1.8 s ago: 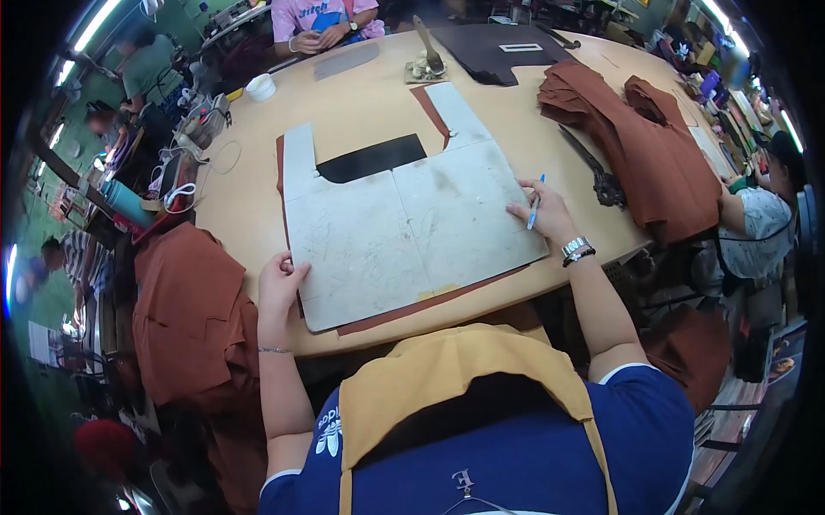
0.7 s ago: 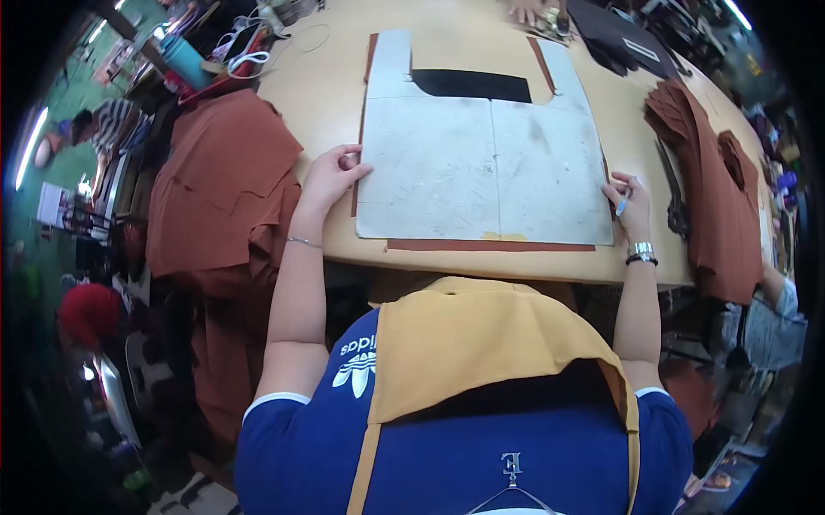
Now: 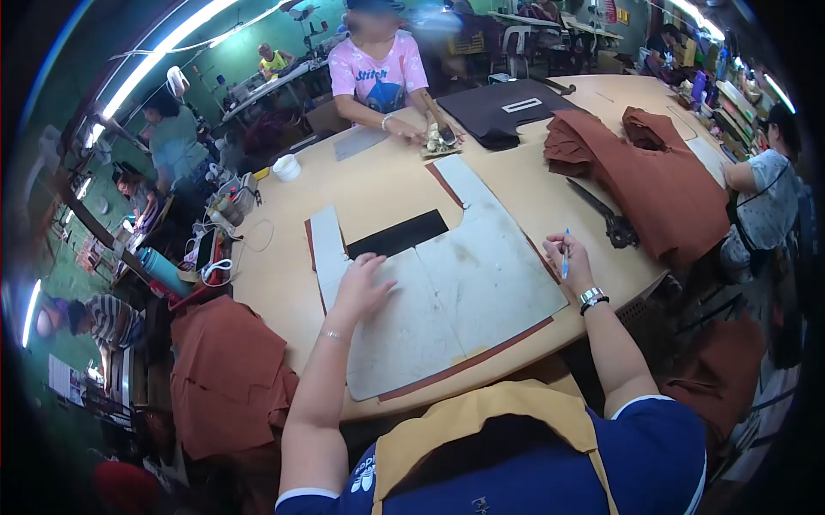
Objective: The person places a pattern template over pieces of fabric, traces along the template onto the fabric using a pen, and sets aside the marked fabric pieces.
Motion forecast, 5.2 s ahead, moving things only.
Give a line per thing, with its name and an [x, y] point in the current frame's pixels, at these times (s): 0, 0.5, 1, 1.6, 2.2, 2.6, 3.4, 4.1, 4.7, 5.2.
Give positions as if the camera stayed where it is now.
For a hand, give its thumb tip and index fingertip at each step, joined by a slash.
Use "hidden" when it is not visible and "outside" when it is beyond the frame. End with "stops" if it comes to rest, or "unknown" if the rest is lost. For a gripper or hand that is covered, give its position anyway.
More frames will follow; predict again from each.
pale grey pattern template: [441, 294] [434, 304] [435, 304] [438, 306] [440, 306] [430, 311] [440, 317] [445, 301] [445, 299] [461, 316]
blue ballpoint pen: [565, 255] [563, 255] [564, 255] [460, 229] [439, 235] [384, 229] [367, 236] [490, 196] [524, 207] [565, 248]
left hand: [392, 283]/[380, 257] [406, 274]/[397, 254] [408, 278]/[399, 256] [407, 278]/[397, 262] [390, 286]/[375, 275] [389, 284]/[369, 275] [390, 284]/[366, 273] [388, 285]/[368, 275] [389, 286]/[369, 276] [363, 296]/[333, 287]
right hand: [544, 243]/[547, 242] [545, 245]/[546, 244] [545, 246]/[547, 243] [442, 234]/[437, 227] [421, 246]/[425, 243] [366, 243]/[369, 242] [356, 254]/[359, 251] [471, 205]/[476, 205] [498, 206]/[499, 205] [538, 252]/[542, 244]

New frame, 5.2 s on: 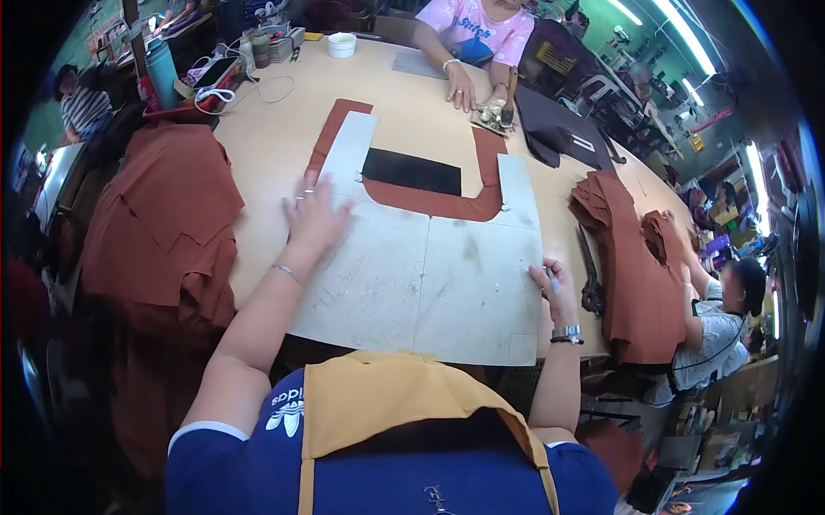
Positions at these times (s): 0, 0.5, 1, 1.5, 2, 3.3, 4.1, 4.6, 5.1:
pale grey pattern template: [423, 277] [594, 217] [596, 231] stops
blue ballpoint pen: [553, 279] [648, 322] [513, 263] [496, 267] [496, 268] [493, 268] [429, 214] [502, 224] [621, 191]
rust-brown fabric piece: [425, 203] [406, 249] [217, 245] [68, 396] [45, 360] [163, 393] stops
rust-brown fabric piece: hidden [162, 220] [162, 220] [162, 220] [162, 220] [162, 220] [299, 177] [368, 189] [440, 191]
left hand: [349, 203]/[324, 177] [320, 203]/[308, 198] [125, 159]/[134, 153] unknown
right hand: [531, 267]/[535, 262] [648, 291]/[648, 288] [500, 252]/[511, 232] [480, 260]/[488, 239] [480, 260]/[488, 240] [482, 261]/[488, 241] [389, 220]/[424, 174] [489, 217]/[486, 198] [603, 147]/[604, 131]

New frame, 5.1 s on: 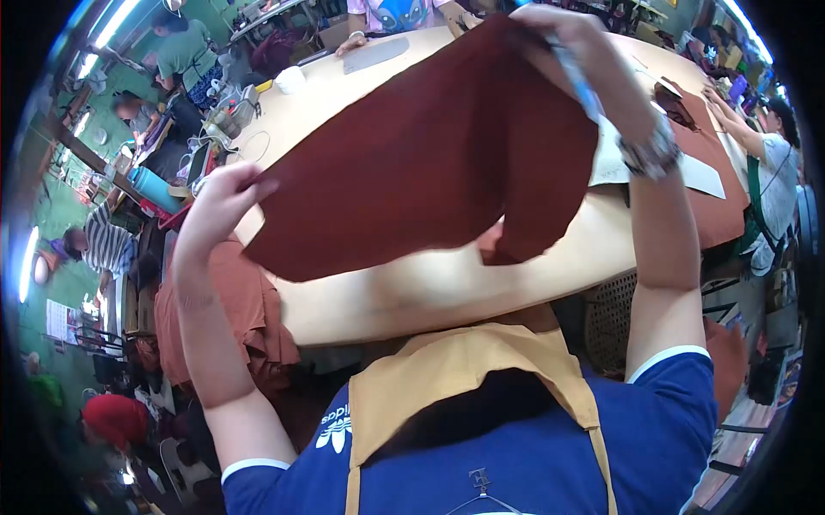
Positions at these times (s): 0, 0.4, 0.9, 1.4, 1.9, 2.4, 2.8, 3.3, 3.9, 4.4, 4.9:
pale grey pattern template: [611, 161] [611, 161] [611, 161] [611, 161] [611, 161] [611, 161] [611, 161] [611, 161] [569, 64] [432, 203] [442, 225]
blue ballpoint pen: [570, 67] outside [531, 193] [595, 113] outside [545, 209] [570, 242] [619, 191] [703, 100] [631, 137] [566, 198]
rust-brown fabric piece: [425, 161] [368, 26] [415, 172] [447, 216] [372, 7] [422, 189] [440, 222] [455, 292] stops
left hand: [269, 185]/[266, 187] [238, 34]/[245, 26] [350, 247]/[351, 240] [272, 190]/[281, 191] [224, 57]/[226, 46] [352, 265]/[354, 255] [365, 302]/[365, 293] [386, 312]/[372, 284] [360, 278]/[360, 259] [329, 225]/[326, 209] [339, 245]/[324, 229]
right hand: [522, 35]/[510, 19] outside [521, 188]/[511, 181] [547, 119]/[546, 102] outside [535, 204]/[528, 199] [561, 236]/[555, 232] [615, 172]/[621, 180] [651, 37]/[646, 18] [585, 112]/[570, 90] [543, 202]/[553, 184]

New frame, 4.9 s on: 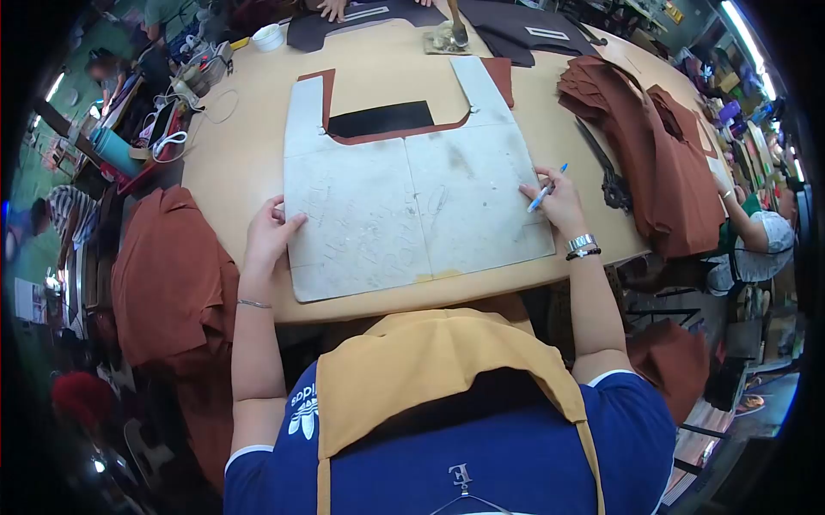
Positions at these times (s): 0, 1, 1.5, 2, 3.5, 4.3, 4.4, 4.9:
blue ballpoint pen: [547, 188] [550, 182] [551, 189] [571, 181] [435, 120] [353, 109] [354, 108] [388, 92]
left hand: [303, 217]/[287, 198] [300, 206]/[288, 189] [302, 208]/[291, 192] [311, 192]/[294, 172] [358, 166]/[338, 148] stops
right hand: [522, 189]/[534, 172] [532, 181]/[536, 169] [532, 184]/[539, 170] [551, 156]/[546, 152] [415, 124]/[418, 122] [335, 121]/[339, 120] [334, 121]/[338, 120] [366, 99]/[368, 100]

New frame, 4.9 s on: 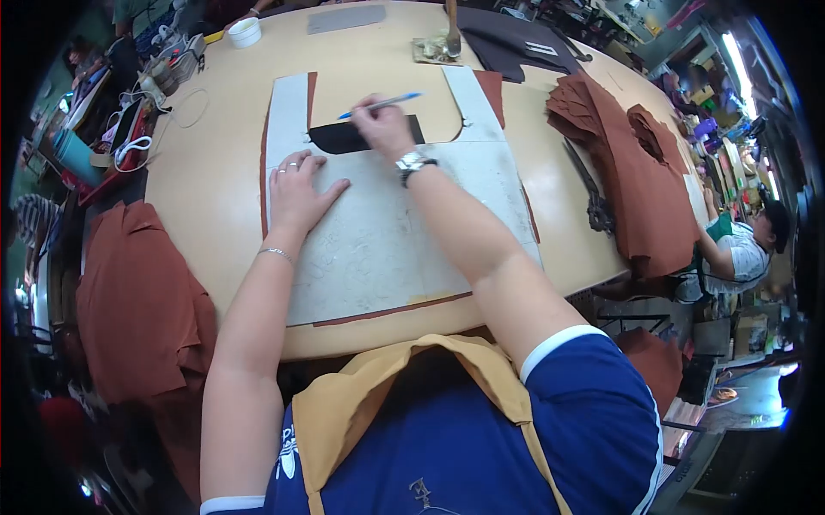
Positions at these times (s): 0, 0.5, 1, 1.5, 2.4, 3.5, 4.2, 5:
pale grey pattern template: [400, 221] [405, 220] [405, 219] [402, 216] [396, 232] [410, 226] [607, 153] [602, 169]
blue ballpoint pen: [380, 104] [501, 121] [499, 122] [512, 119] [335, 122] [546, 216] [685, 260] [502, 210]
rust-brown fabric piece: [393, 310] [393, 310] [393, 310] [393, 310] [393, 310] [393, 310] [405, 221] [103, 432]
left hand: [343, 183]/[320, 163] [343, 182]/[320, 163] [342, 183]/[321, 163] [345, 184]/[321, 150] [345, 192]/[317, 159] [363, 213]/[334, 174] [297, 227]/[261, 211] unknown
right hand: [355, 111]/[357, 111] [478, 121]/[478, 123] [475, 123]/[476, 125] [488, 112]/[487, 113] [314, 136]/[319, 134] [527, 205]/[539, 192] [684, 226]/[683, 221] [482, 208]/[486, 186]

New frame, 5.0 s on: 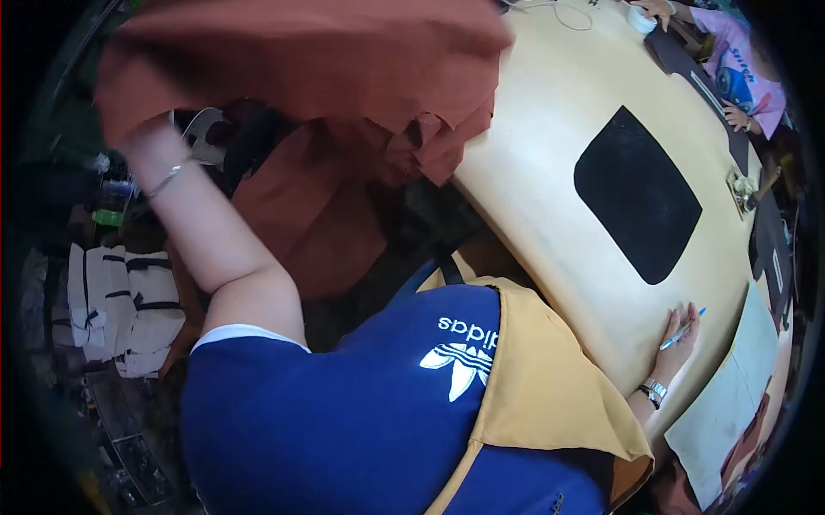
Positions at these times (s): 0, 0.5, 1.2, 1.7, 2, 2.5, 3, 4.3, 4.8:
blue ballpoint pen: [682, 330] [682, 330] [683, 330] [682, 330] [681, 330] [682, 329] [705, 284] hidden hidden
rust-brown fabric piece: [297, 58] [232, 122] [268, 212] [325, 215] [325, 215] [325, 215] hidden hidden hidden
rust-brown fabric piece: [404, 65] [404, 65] [404, 65] [404, 65] [404, 65] [409, 49] [442, 41] [612, 311] hidden
left hand: [132, 55]/[153, 39] [143, 67]/[158, 61] [205, 237]/[193, 248] [315, 162]/[297, 159] [366, 114]/[378, 90] [354, 65]/[364, 61] [648, 68]/[636, 57] [613, 175]/[626, 185] unknown

